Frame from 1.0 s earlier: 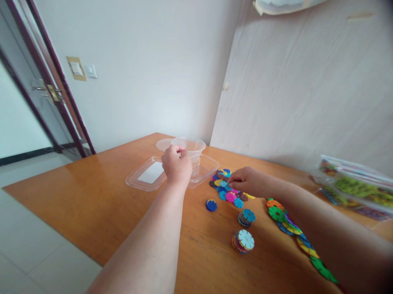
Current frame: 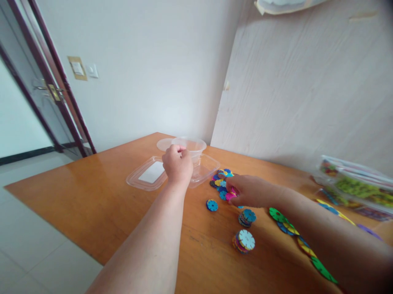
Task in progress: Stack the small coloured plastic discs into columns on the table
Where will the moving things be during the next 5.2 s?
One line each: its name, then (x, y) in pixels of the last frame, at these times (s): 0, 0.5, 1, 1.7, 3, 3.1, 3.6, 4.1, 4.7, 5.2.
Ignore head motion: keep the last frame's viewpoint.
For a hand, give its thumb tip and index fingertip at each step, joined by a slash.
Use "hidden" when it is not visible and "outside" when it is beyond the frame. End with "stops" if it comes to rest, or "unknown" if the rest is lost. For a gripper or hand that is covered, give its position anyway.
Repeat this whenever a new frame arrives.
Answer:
pink flower disc: (230, 196) (217, 201) (215, 201) (213, 202) hidden hidden hidden hidden hidden hidden
teal flower disc: hidden hidden hidden (238, 200) (213, 203) (213, 203) (213, 203) hidden hidden hidden
teal flower disc: (223, 195) (223, 195) (223, 195) (223, 195) (223, 195) (224, 196) (223, 196) (214, 203) (214, 203) hidden
pink flower disc: hidden hidden hidden hidden hidden hidden (233, 201) (233, 201) (230, 197) (216, 204)
right hand: (232, 200)/(232, 194) (221, 208)/(220, 202) (216, 210)/(214, 201) (241, 205)/(244, 200) (229, 201)/(225, 194) (229, 201)/(228, 197) (226, 196)/(229, 197) (228, 197)/(229, 197) (229, 198)/(237, 199) (222, 195)/(230, 196)

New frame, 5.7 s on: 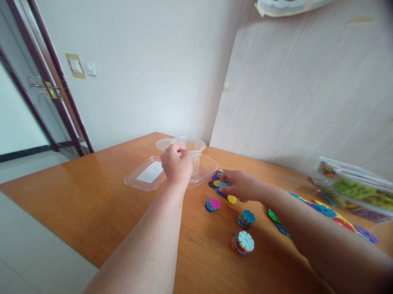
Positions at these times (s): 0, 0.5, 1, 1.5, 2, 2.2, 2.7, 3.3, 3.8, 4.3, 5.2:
light blue flower disc: (223, 185) (218, 198) (215, 201) (215, 201) hidden hidden hidden hidden hidden hidden hidden
dark blue flower disc: (220, 192) (220, 192) (220, 192) (222, 193) (215, 202) (213, 202) (212, 202) (212, 202) (212, 202) (212, 202) hidden
yellow flower disc: (232, 199) (232, 199) (232, 199) (232, 199) (232, 199) (232, 199) (232, 199) (232, 199) (229, 197) (219, 197) (212, 202)
right hand: (222, 191)/(223, 185) (219, 205)/(218, 195) (228, 200)/(222, 192) (225, 197)/(224, 194) (220, 213)/(215, 198) (219, 212)/(215, 201) (240, 197)/(236, 198) (238, 200)/(227, 203) (232, 203)/(224, 200) (218, 195)/(223, 195) (232, 204)/(227, 199)

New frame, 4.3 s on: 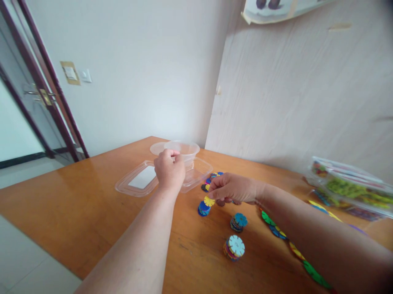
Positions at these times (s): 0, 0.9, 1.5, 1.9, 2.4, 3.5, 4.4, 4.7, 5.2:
brown flower disc: hidden (221, 200) (217, 196) (204, 206) stops
teal flower disc: (213, 193) (213, 193) (213, 193) (214, 193) (215, 193) (203, 201) (197, 199) (197, 199) (205, 197)
right hand: (210, 199)/(215, 199) (225, 207)/(221, 202) (216, 197)/(219, 198) (206, 198)/(212, 199) (218, 199)/(216, 191) (208, 215)/(206, 198) (208, 221)/(203, 203) (208, 201)/(203, 197) (219, 196)/(207, 199)

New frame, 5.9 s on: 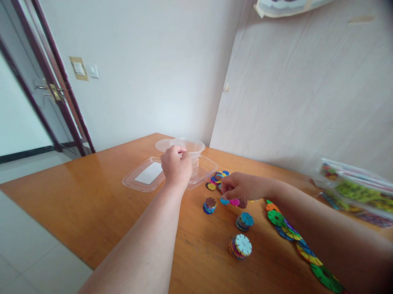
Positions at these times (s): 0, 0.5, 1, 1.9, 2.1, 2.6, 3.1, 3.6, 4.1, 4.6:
teal flower disc: (225, 201) (211, 202) (211, 202) (211, 202) hidden hidden hidden hidden hidden hidden
yellow flower disc: (211, 186) (211, 186) (213, 186) (214, 184) (213, 196) (213, 200) stops
teal flower disc: hidden hidden hidden (223, 187) (223, 187) (223, 187) (227, 182) (231, 180) (212, 201) (199, 204)
right hand: (225, 201)/(227, 198) (213, 195)/(219, 195) (214, 192)/(211, 186) (217, 183)/(219, 186) (215, 193)/(221, 196) (225, 192)/(223, 186) (227, 185)/(227, 189) (228, 185)/(230, 187) (214, 196)/(220, 198) (223, 194)/(222, 192)

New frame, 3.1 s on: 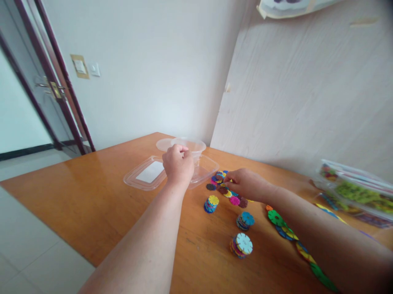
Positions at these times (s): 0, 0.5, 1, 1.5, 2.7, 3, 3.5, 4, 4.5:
teal flower disc: (228, 181) (232, 180) (213, 200) (200, 203) stops
yellow flower disc: hidden (224, 190) (225, 188) (225, 187) (215, 198) (214, 199) (190, 205) stops
right hand: (228, 185)/(228, 188) (229, 185)/(231, 187) (215, 195)/(221, 198) (224, 193)/(223, 192) (213, 211)/(218, 194) (214, 211)/(214, 195) (218, 205)/(215, 196) (208, 203)/(207, 192) (201, 207)/(207, 201)

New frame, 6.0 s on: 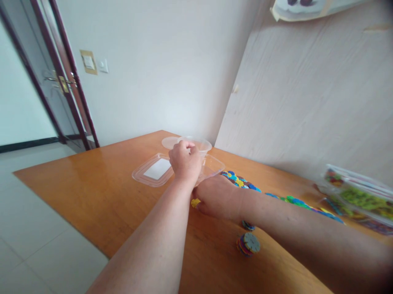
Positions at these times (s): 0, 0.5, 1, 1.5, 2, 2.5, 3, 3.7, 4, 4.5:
yellow flower disc: (195, 203) (211, 189) (221, 197) (220, 198) (220, 197) (220, 197) (220, 197) (220, 197) (220, 198) (210, 197)
left hand: (191, 149)/(194, 148) (191, 148)/(194, 147) (192, 148)/(194, 147) (192, 148)/(194, 147) (192, 149)/(195, 148) (199, 150)/(200, 149) (224, 159)/(221, 159) (236, 201)/(241, 190) (220, 212)/(231, 199) (213, 207)/(218, 207)
right hand: (202, 204)/(199, 201) (214, 186)/(216, 191) (227, 195)/(228, 197) (231, 204)/(229, 206) (248, 189)/(242, 192) (296, 235)/(296, 246) (284, 261)/(286, 275) (281, 258)/(284, 266) stops

